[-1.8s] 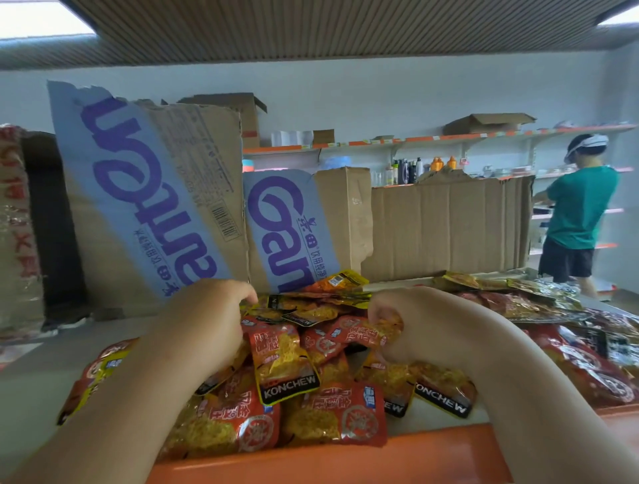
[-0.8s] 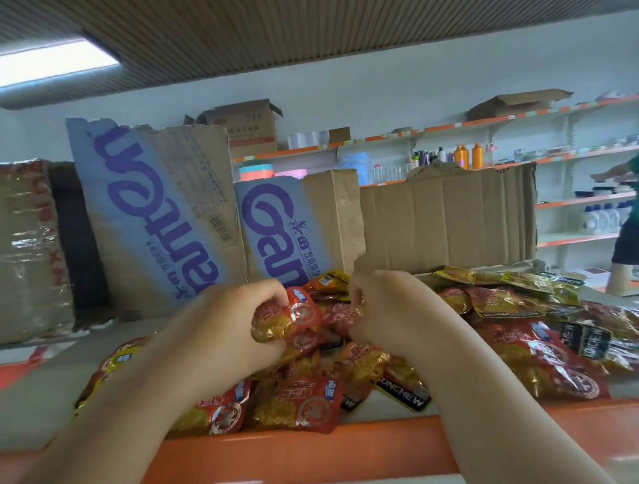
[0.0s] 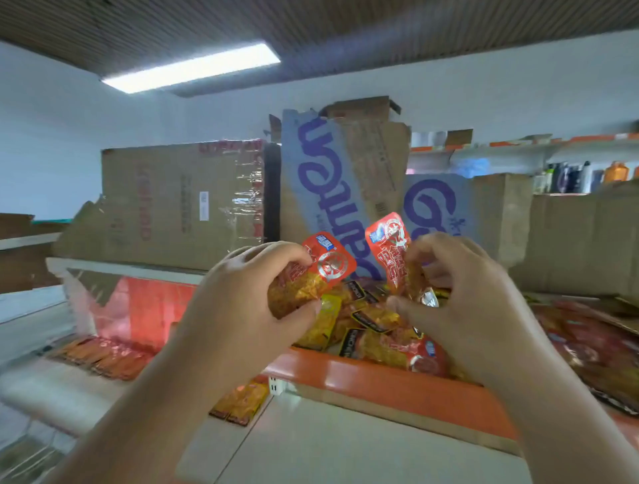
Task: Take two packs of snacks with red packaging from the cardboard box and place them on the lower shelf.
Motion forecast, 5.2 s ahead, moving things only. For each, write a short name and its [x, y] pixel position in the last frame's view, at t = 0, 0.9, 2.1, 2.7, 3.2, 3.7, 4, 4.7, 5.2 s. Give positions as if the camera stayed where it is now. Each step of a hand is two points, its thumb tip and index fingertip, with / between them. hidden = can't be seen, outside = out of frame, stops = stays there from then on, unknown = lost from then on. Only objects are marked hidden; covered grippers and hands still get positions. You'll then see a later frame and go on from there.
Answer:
red Konchew snack pack: [307, 276] outside [18, 316] [71, 351] [72, 358] [75, 360] [75, 360] [74, 358] hidden
red Konchew snack pack: [399, 259] outside [53, 313] [65, 345] [68, 354] [67, 357] [68, 358] [59, 352] hidden
left hand: [320, 309]/[311, 266] outside [13, 315]/[4, 308] [58, 352]/[57, 342] [59, 346]/[65, 346] [65, 352]/[67, 345] [64, 350]/[66, 344] [62, 348]/[65, 341] [45, 310]/[53, 302]
right hand: [386, 307]/[404, 264] outside [40, 323]/[51, 317] [53, 348]/[64, 349] [63, 352]/[77, 350] [67, 357]/[80, 351] [67, 359]/[81, 350] [64, 349]/[67, 346] [64, 322]/[62, 318]

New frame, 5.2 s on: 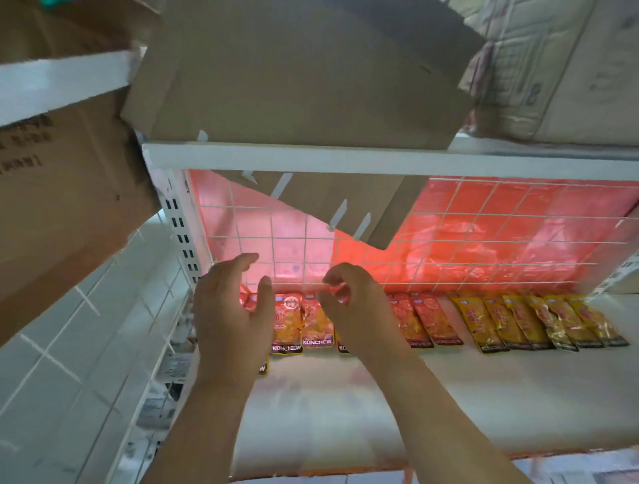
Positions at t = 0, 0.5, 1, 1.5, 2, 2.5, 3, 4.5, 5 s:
left hand: [262, 280]/[256, 257] outside unknown
right hand: [319, 293]/[323, 288] outside unknown

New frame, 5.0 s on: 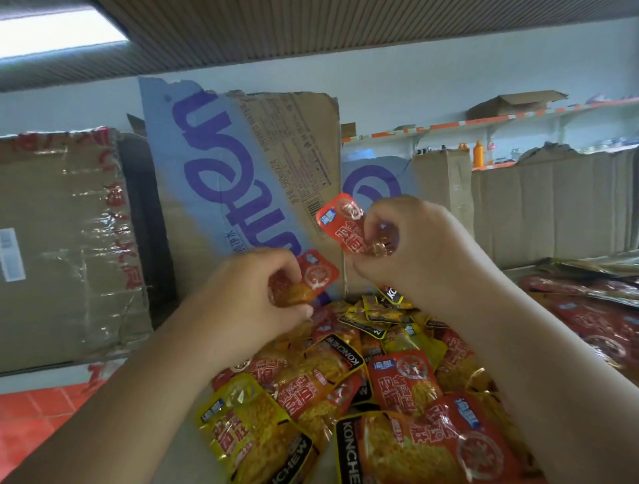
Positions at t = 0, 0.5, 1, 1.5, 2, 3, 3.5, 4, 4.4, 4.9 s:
red Konchew snack pack: [302, 280] [246, 231] outside hidden hidden outside outside outside stops
red Konchew snack pack: [359, 239] [360, 178] outside hidden outside outside outside outside outside outside
left hand: [318, 309]/[301, 281] [269, 268]/[236, 232] outside unknown
right hand: [347, 258]/[372, 248] [348, 216]/[372, 210] outside unknown

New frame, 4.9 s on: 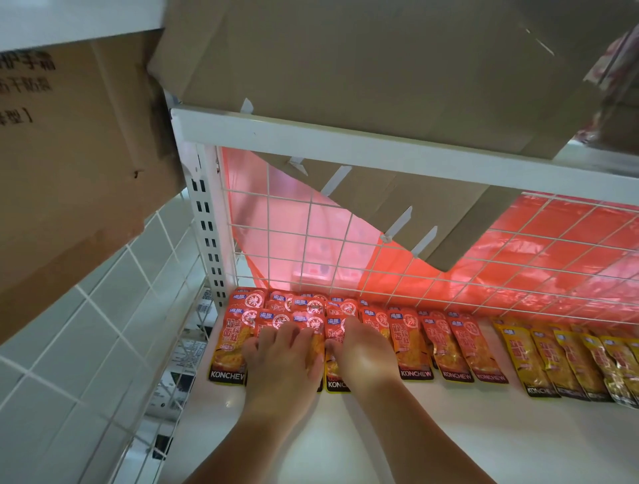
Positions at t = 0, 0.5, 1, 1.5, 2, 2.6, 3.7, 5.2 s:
red Konchew snack pack: [310, 335] [311, 336] [312, 335] [303, 339] [302, 336] [306, 343] [306, 341] [303, 362]
red Konchew snack pack: [336, 349] [336, 348] [336, 348] [343, 335] [343, 335] [343, 336] [350, 346] [350, 346]
left hand: [315, 352]/[308, 340] [314, 350]/[308, 337] [314, 348]/[309, 334] [276, 358]/[263, 334] [272, 351]/[261, 325] [274, 352]/[261, 328] [272, 351]/[266, 324] [272, 349]/[270, 325]
right hand: [329, 336]/[345, 331] [328, 334]/[343, 330] [327, 331]/[343, 330] [294, 376]/[296, 353] [296, 368]/[297, 352] [317, 365]/[332, 361] [299, 393]/[305, 396] [279, 310]/[272, 296]

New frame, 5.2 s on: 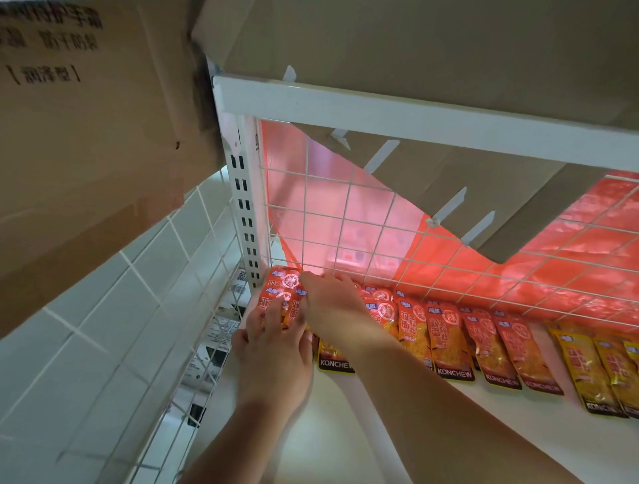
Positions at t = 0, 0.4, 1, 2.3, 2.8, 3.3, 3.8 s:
red Konchew snack pack: [333, 349] [335, 336] [341, 330] stops
left hand: [303, 334]/[302, 309] [306, 335]/[301, 309] [305, 334]/[297, 309] [307, 362]/[301, 335] [302, 360]/[297, 348] [304, 353]/[294, 321] [314, 352]/[307, 318]
right hand: [311, 294]/[304, 280] [339, 303]/[331, 290] [327, 405]/[327, 400] [325, 410]/[315, 373] [325, 416]/[315, 378] [324, 411]/[314, 376] [343, 397]/[329, 362]

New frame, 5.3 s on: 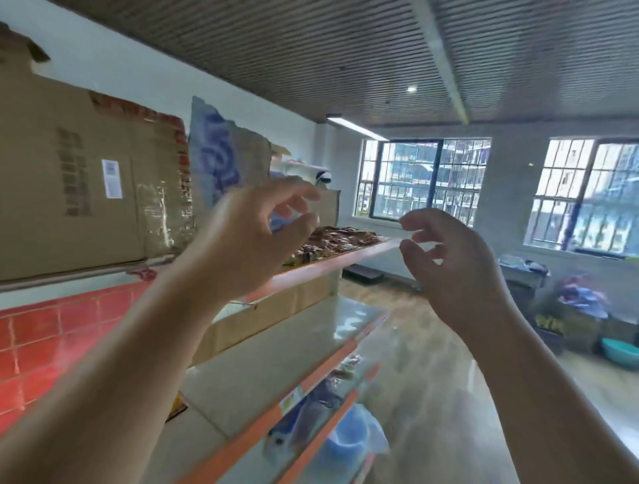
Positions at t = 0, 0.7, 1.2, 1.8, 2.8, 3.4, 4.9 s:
red Konchew snack pack: hidden hidden hidden [296, 250] [298, 240] [293, 237] [119, 330]
red Konchew snack pack: hidden hidden [312, 249] [312, 249] [316, 239] [307, 211] [189, 262]
left hand: [313, 214]/[324, 193] [316, 215]/[319, 208] [313, 220]/[309, 216] [301, 252]/[295, 239] [296, 238]/[303, 234] [299, 243]/[290, 229] [162, 346]/[117, 305]
right hand: [400, 241]/[398, 224] [345, 216]/[341, 207] [329, 213]/[328, 208] [308, 233]/[304, 233] [307, 240]/[306, 235] [304, 221]/[309, 214] [173, 299]/[193, 277]

